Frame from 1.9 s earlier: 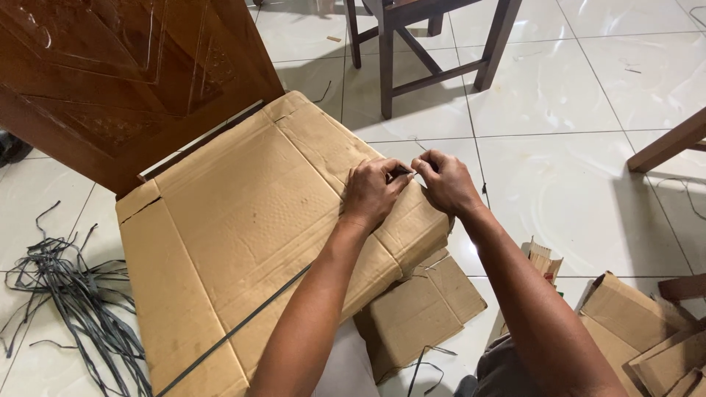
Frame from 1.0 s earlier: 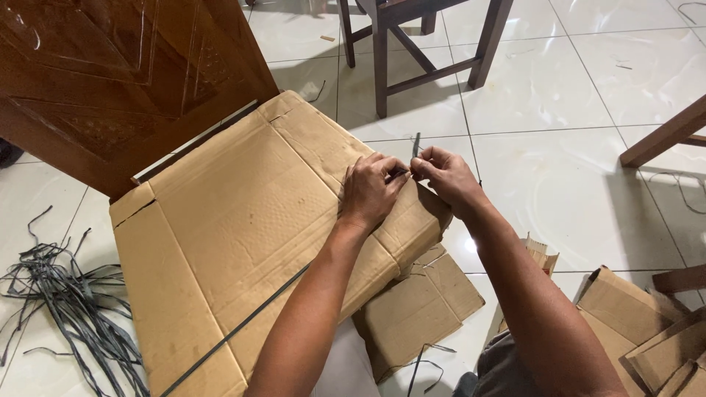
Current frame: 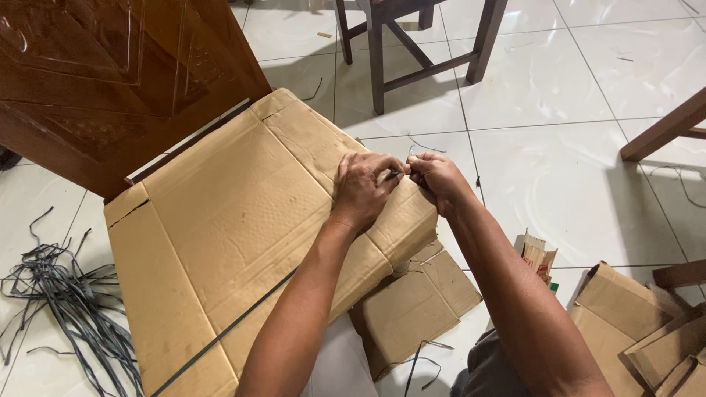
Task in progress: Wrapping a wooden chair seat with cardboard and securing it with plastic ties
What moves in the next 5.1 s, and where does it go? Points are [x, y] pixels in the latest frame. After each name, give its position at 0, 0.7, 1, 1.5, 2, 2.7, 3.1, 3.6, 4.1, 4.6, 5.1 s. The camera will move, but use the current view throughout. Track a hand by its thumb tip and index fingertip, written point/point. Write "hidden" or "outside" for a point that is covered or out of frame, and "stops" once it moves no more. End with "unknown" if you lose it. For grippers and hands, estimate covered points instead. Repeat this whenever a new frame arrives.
left hand: [401, 178]/[401, 175] [402, 176]/[395, 175] [401, 172]/[396, 173] [400, 169]/[386, 162] [398, 173]/[387, 158] [395, 176]/[386, 150] [393, 177]/[386, 149] [395, 177]/[386, 150] [396, 173]/[397, 171] [394, 171]/[396, 175] [388, 173]/[389, 174]
right hand: [409, 158]/[408, 161] [410, 161]/[408, 162] [409, 170]/[409, 169] [411, 178]/[412, 171] [411, 176]/[409, 178] [404, 167]/[409, 156] [404, 174]/[402, 168] [408, 178]/[407, 171] [402, 172]/[402, 179] [402, 172]/[403, 178] [413, 181]/[416, 183]

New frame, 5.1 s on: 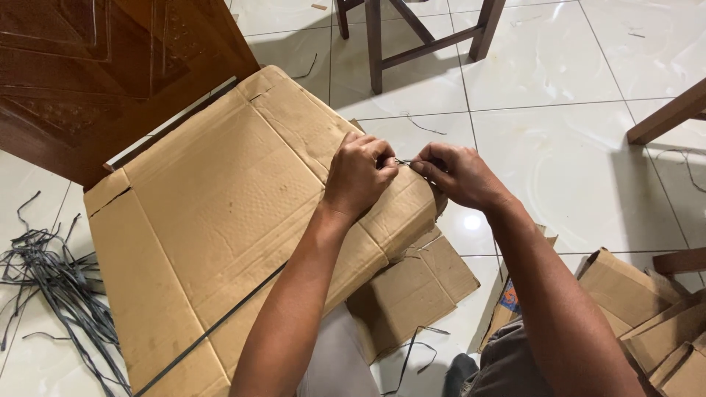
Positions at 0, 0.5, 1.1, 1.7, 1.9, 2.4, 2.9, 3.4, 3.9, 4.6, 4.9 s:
black plastic tie: [270, 277] [268, 276] [271, 274] [268, 275] [265, 277] [324, 192] stops
left hand: [390, 161]/[391, 161] [390, 161]/[389, 161] [396, 158]/[393, 160] [395, 153]/[389, 158] [391, 146]/[390, 154] [379, 145]/[378, 139] [316, 263]/[313, 251] [240, 387]/[219, 350] outside outside outside
right hand: [416, 169]/[419, 171] [421, 171]/[426, 170] [419, 174]/[429, 178] [430, 191]/[435, 189] [434, 200]/[439, 196] [423, 216]/[418, 204] [330, 263]/[326, 253] [261, 317]/[249, 304] outside outside outside

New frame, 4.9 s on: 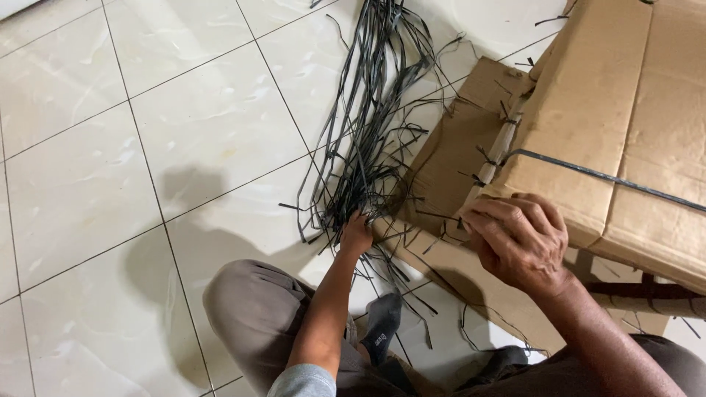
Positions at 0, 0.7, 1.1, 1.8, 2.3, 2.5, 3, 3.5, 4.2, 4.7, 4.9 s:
black plastic tie: hidden [364, 155] [371, 155] [407, 224] [428, 234] [446, 239] [520, 306] [555, 281] [501, 264] [508, 267] [588, 296]
left hand: [370, 225]/[367, 215] [366, 161]/[363, 154] [388, 176]/[387, 175] [354, 167]/[363, 173] [288, 170]/[295, 168] [278, 172]/[287, 168] [519, 294]/[523, 297] [512, 307]/[497, 311] [466, 168]/[481, 164] [422, 207]/[436, 225] [496, 268]/[502, 278]
right hand: [471, 220]/[471, 220] [470, 230]/[464, 231] [439, 235]/[440, 191] [461, 258]/[465, 268] [544, 278]/[538, 279] [583, 283]/[580, 291] [532, 265]/[512, 258] [576, 269]/[577, 259] [526, 249]/[523, 234] [543, 279]/[533, 263] [614, 305]/[595, 298]

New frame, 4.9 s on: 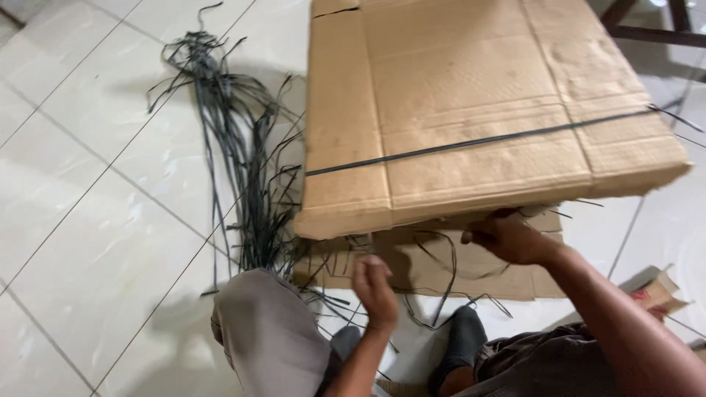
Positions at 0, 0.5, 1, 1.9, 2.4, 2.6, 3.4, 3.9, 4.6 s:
black plastic tie: [450, 245] [522, 250] [556, 266] [633, 185] [691, 124] [700, 221] [392, 108] [452, 109] [457, 95]
left hand: [373, 260]/[382, 265] [513, 261]/[514, 272] [506, 215]/[489, 212] [464, 205]/[458, 203] [406, 248]/[395, 256] [344, 261]/[346, 259] [524, 61]/[517, 75] [613, 76]/[604, 84] [614, 56]/[612, 62]
right hand: [474, 241]/[466, 241] [542, 223]/[532, 225] [583, 242]/[579, 230] [613, 168]/[607, 163] [663, 133]/[662, 129] [682, 127]/[682, 125] [633, 97]/[634, 97] [660, 81]/[657, 82] [655, 70]/[654, 72]

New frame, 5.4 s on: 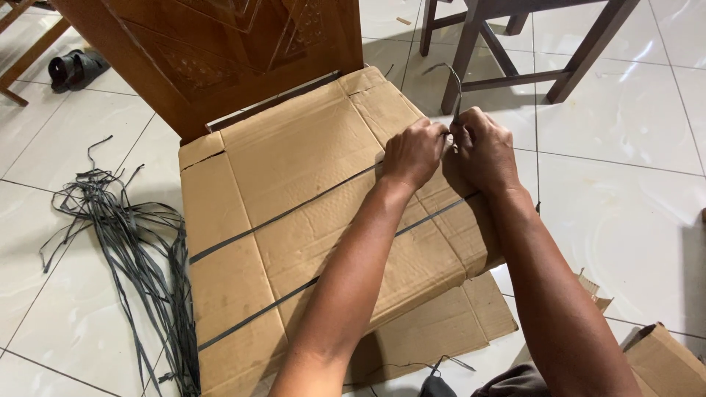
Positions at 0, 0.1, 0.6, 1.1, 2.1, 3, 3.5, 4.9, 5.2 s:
left hand: [438, 137]/[441, 138] [439, 136]/[441, 135] [439, 133]/[444, 124] [442, 154]/[443, 114] [456, 160]/[442, 152] [448, 140]/[436, 134] [447, 147]/[441, 142] [400, 98]/[407, 112] [400, 97]/[409, 111]
right hand: [453, 129]/[455, 125] [452, 131]/[457, 126] [444, 142]/[447, 141] [448, 140]/[449, 142] [451, 137]/[446, 144] [457, 139]/[451, 146] [456, 143]/[453, 151] [455, 138]/[454, 132] [459, 124]/[455, 129]

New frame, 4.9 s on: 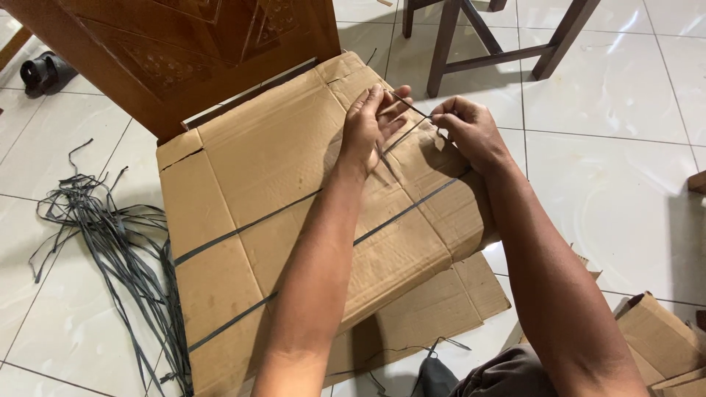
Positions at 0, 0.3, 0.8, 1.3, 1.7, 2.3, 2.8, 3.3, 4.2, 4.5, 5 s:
left hand: [376, 85]/[384, 99] [376, 84]/[386, 98] [378, 84]/[379, 105] [380, 91]/[387, 106] [365, 81]/[387, 83] [416, 137]/[419, 127] [422, 113]/[419, 117] [421, 116]/[419, 114] [422, 112]/[424, 116] [424, 115]/[425, 117] [421, 126]/[423, 112]
right hand: [434, 122]/[433, 116] [439, 107]/[435, 113] [426, 110]/[437, 109] [448, 108]/[444, 99] [440, 117]/[440, 111] [438, 115]/[437, 111] [436, 116]/[436, 113] [441, 97]/[448, 118] [428, 119]/[436, 112] [439, 118]/[439, 111] [432, 122]/[435, 115]

